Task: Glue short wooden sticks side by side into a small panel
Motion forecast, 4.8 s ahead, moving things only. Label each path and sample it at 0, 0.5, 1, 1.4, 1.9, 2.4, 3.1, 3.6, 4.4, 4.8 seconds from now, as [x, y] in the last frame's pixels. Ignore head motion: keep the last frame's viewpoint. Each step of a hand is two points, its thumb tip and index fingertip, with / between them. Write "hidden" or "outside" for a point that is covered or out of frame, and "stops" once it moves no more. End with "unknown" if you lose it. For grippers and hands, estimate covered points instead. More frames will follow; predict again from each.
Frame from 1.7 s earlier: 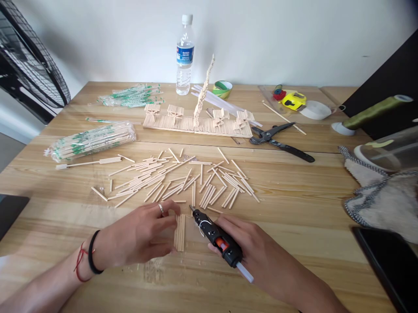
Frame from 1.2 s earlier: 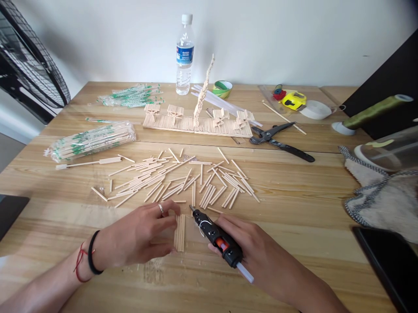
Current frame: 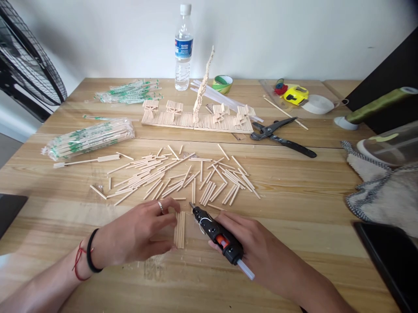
right hand: [220, 239]/[205, 232] [219, 239]/[201, 228] [219, 239]/[203, 232] [219, 240]/[204, 231] [223, 238]/[208, 231] [223, 238]/[214, 239] [221, 235]/[215, 242] [223, 236]/[206, 234] [225, 237]/[209, 234] [226, 238]/[205, 227]

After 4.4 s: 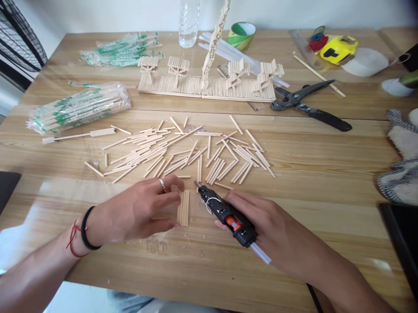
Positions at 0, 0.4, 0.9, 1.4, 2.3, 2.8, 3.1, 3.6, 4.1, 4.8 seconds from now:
right hand: [231, 216]/[214, 213] [232, 216]/[210, 206] [230, 214]/[208, 207] [234, 219]/[211, 209] [232, 216]/[210, 205] [230, 218]/[216, 217] [232, 217]/[209, 207] [231, 218]/[213, 213] [233, 217]/[210, 209] [233, 216]/[222, 220]

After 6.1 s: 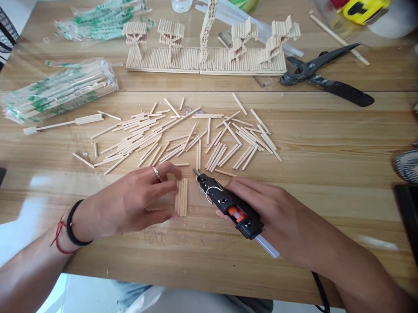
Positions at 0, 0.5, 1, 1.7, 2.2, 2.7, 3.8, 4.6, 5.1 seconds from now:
left hand: [177, 208]/[174, 203] [176, 207]/[172, 204] [178, 206]/[176, 205] [177, 208]/[180, 204] [178, 208]/[178, 203] [179, 208]/[176, 203] [178, 207]/[175, 205] [169, 205]/[174, 193] [167, 204]/[175, 195]

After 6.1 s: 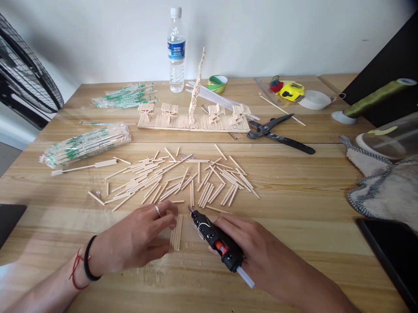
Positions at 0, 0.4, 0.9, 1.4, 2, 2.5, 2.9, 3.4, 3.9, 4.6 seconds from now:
right hand: [224, 244]/[208, 240] [229, 245]/[211, 242] [224, 242]/[208, 237] [223, 242]/[208, 239] [224, 242]/[210, 243] [229, 243]/[215, 244] [228, 243]/[213, 244] [226, 242]/[216, 247] [226, 240]/[214, 246] [233, 242]/[219, 248]

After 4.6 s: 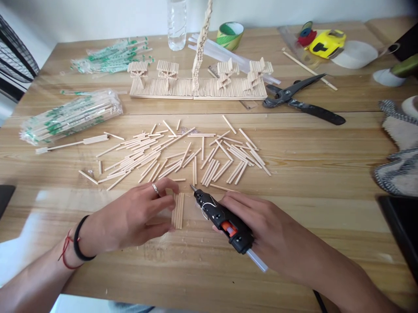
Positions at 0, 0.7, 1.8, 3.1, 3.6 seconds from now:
right hand: [237, 220]/[222, 227] [235, 219]/[221, 226] [229, 219]/[216, 223] [231, 222]/[219, 225] [229, 221]/[209, 217]

